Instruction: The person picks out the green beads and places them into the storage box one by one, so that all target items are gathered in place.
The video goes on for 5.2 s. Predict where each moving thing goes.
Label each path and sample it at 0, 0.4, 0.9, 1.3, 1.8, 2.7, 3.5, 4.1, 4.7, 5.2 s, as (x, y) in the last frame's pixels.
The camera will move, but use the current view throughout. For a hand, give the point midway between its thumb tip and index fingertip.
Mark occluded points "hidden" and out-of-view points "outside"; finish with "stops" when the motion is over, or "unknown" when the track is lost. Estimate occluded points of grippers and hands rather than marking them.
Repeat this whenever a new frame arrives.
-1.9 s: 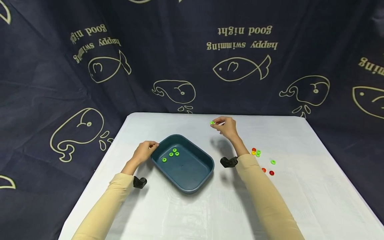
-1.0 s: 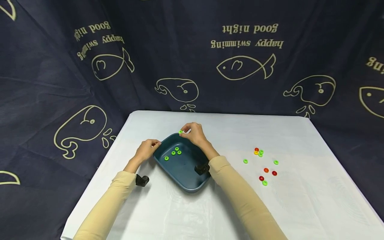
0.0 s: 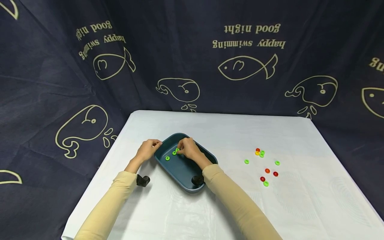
right hand: (177, 151) (177, 153) (177, 153) (176, 148) (182, 136) (217, 127) (252, 136) (265, 148) (265, 152) (265, 151)

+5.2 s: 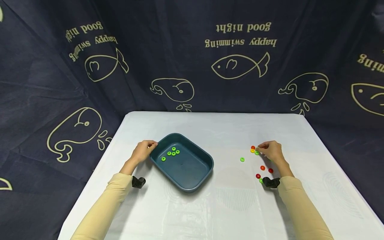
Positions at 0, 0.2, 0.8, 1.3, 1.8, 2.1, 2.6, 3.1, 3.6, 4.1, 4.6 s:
green ring bead: (257, 149) (257, 149) (256, 145) (244, 132) (223, 125) (214, 124) (196, 126) (175, 137) (168, 148) (169, 158) (170, 159)
right hand: (260, 149) (260, 149) (258, 145) (246, 132) (224, 124) (214, 124) (196, 126) (174, 138) (167, 150) (168, 159) (168, 160)

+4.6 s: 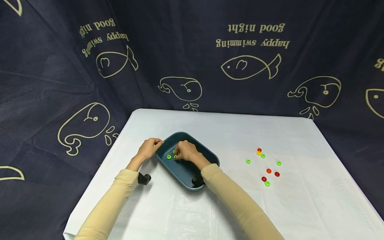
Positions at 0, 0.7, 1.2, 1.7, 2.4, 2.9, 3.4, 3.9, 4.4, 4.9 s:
right hand: (174, 159) (176, 153) (181, 144) (200, 135) (224, 132) (245, 136) (261, 146) (269, 156) stops

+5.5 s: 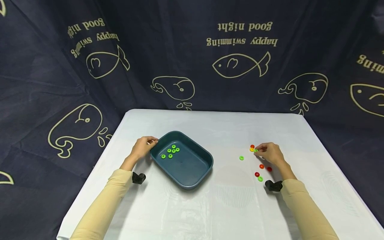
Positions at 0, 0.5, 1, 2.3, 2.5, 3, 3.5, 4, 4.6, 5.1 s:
green ring bead: (256, 151) (249, 141) (223, 131) (176, 141) (174, 143) (173, 150) (173, 152) stops
right hand: (257, 153) (250, 143) (223, 132) (175, 143) (173, 146) (172, 152) (172, 153) (171, 153) (172, 150) (177, 141)

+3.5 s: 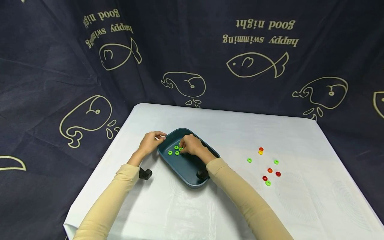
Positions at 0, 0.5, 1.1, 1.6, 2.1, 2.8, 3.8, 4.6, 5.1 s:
right hand: (180, 151) (180, 151) (180, 147) (186, 139) (205, 132) (234, 133) (248, 152) (250, 162) (249, 158)

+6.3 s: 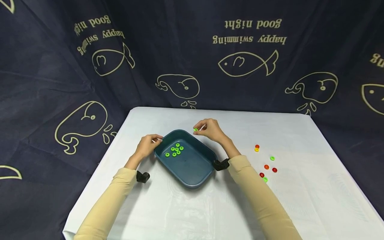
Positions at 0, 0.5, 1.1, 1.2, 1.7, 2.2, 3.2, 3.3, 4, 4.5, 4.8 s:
green ring bead: (196, 130) (179, 137) (172, 148) (172, 150) (171, 153) stops
right hand: (194, 131) (177, 139) (170, 150) (170, 151) (169, 154) (169, 151) (199, 130) (206, 129) (237, 134) (260, 143) (270, 149)

